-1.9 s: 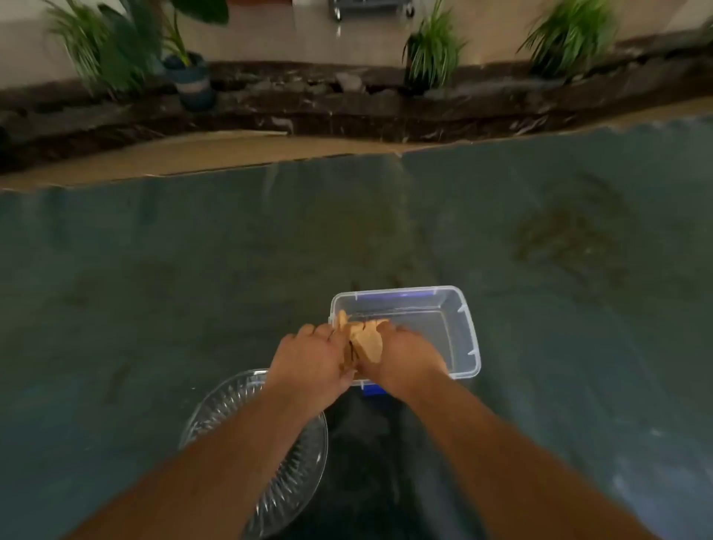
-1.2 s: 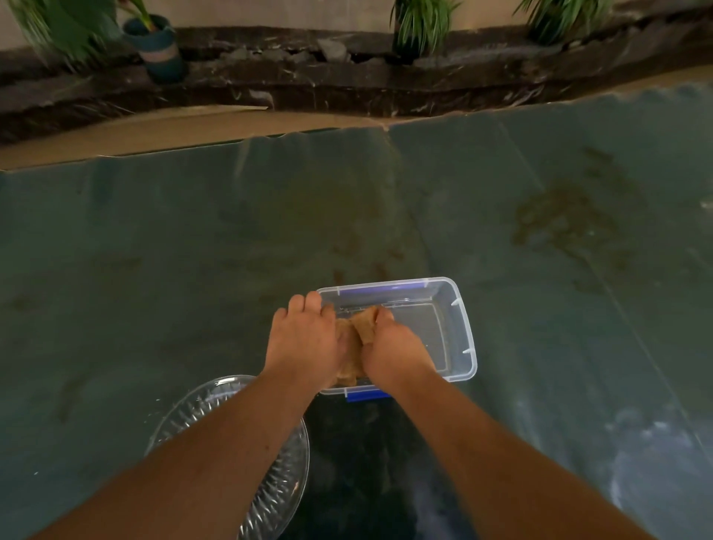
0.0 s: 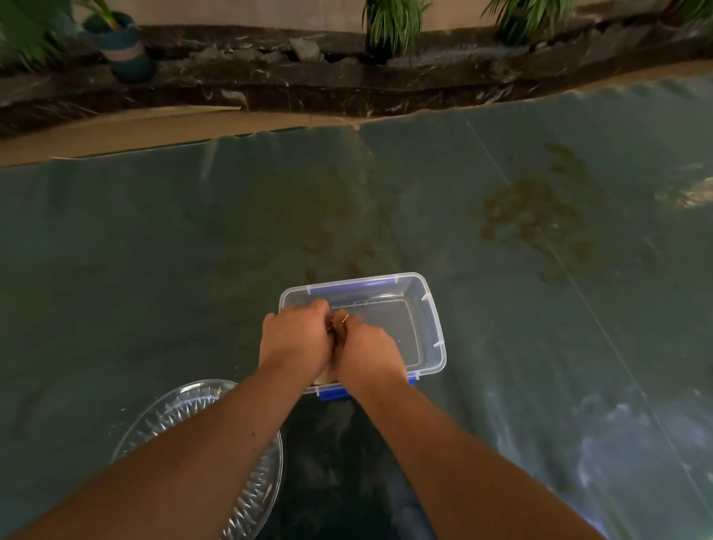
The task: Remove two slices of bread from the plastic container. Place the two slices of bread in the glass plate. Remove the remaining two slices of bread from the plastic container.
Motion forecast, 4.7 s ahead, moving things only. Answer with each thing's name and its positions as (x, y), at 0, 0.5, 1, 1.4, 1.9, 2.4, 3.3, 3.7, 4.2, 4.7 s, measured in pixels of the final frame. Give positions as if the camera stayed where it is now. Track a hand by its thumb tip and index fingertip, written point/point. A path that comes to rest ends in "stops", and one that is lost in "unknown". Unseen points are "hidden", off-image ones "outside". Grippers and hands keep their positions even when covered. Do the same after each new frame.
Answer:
slice of brown bread: hidden (221, 344) (136, 464) (119, 449) (150, 437) hidden hidden hidden hidden (158, 444)
slice of brown bread: (340, 326) (271, 325) (234, 427) (230, 416) (240, 408) (249, 436) stops
slice of brown bread: hidden hidden (284, 351) (284, 351) (284, 351) hidden hidden hidden (308, 365) (259, 381)
slice of brown bread: hidden hidden (300, 355) (300, 355) (300, 355) (287, 337) (315, 347) (313, 355) (318, 344) (334, 332)
left hand: (332, 320)/(329, 322) (224, 319)/(213, 308) (124, 453)/(123, 431) (147, 490)/(146, 459) (178, 485)/(180, 435) (239, 341)/(236, 319) (316, 315)/(294, 310) (308, 321)/(303, 318) (322, 321)/(315, 313) (320, 324)/(316, 314)
right hand: (339, 337)/(337, 328) (251, 314)/(260, 331) (226, 425)/(222, 428) (199, 479)/(181, 429) (198, 478)/(193, 421) (274, 349)/(284, 320) (291, 381)/(312, 323) (288, 379)/(311, 318) (313, 356)/(323, 327) (332, 342)/(338, 335)

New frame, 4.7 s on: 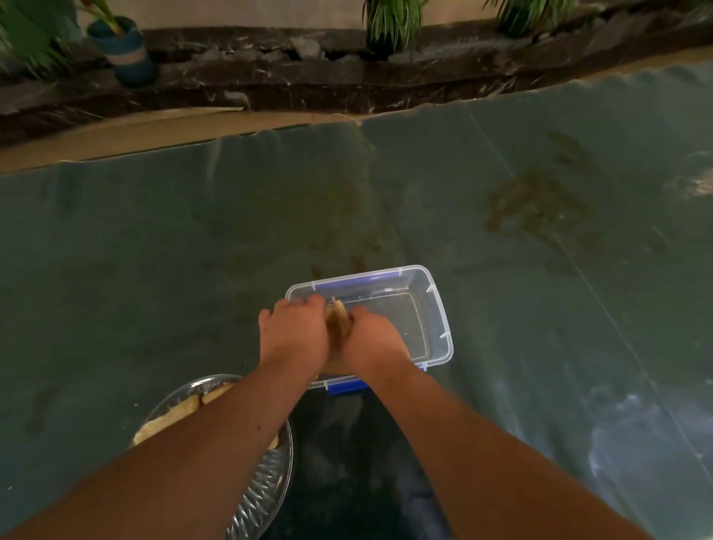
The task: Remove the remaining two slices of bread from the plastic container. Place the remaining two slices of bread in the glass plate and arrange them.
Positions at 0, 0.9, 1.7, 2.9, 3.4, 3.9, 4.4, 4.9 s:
slice of brown bread: (167, 420) (167, 420) (167, 420) (180, 433) (190, 439) (191, 431) (176, 400) (161, 411)
slice of brown bread: (221, 394) (221, 394) (221, 394) (203, 419) (218, 425) (208, 431) (198, 394) (220, 394)
slice of brown bread: (266, 373) (104, 422) (112, 526) outside outside outside (121, 509) (126, 523)
slice of brown bread: (340, 325) (215, 395) (206, 471) (180, 512) (180, 512) (180, 512) (173, 488) (188, 497)
left hand: (325, 318)/(321, 308) (153, 369)/(157, 340) (146, 491)/(125, 455) (175, 441)/(168, 420) (189, 445)/(170, 422) (184, 437)/(184, 412) (181, 425)/(176, 400) (183, 458)/(178, 438)
right hand: (338, 335)/(344, 329) (251, 379)/(259, 352) (255, 452)/(266, 425) (228, 416)/(214, 389) (239, 423)/(235, 389) (219, 413)/(218, 404) (216, 404)/(211, 384) (228, 442)/(221, 429)

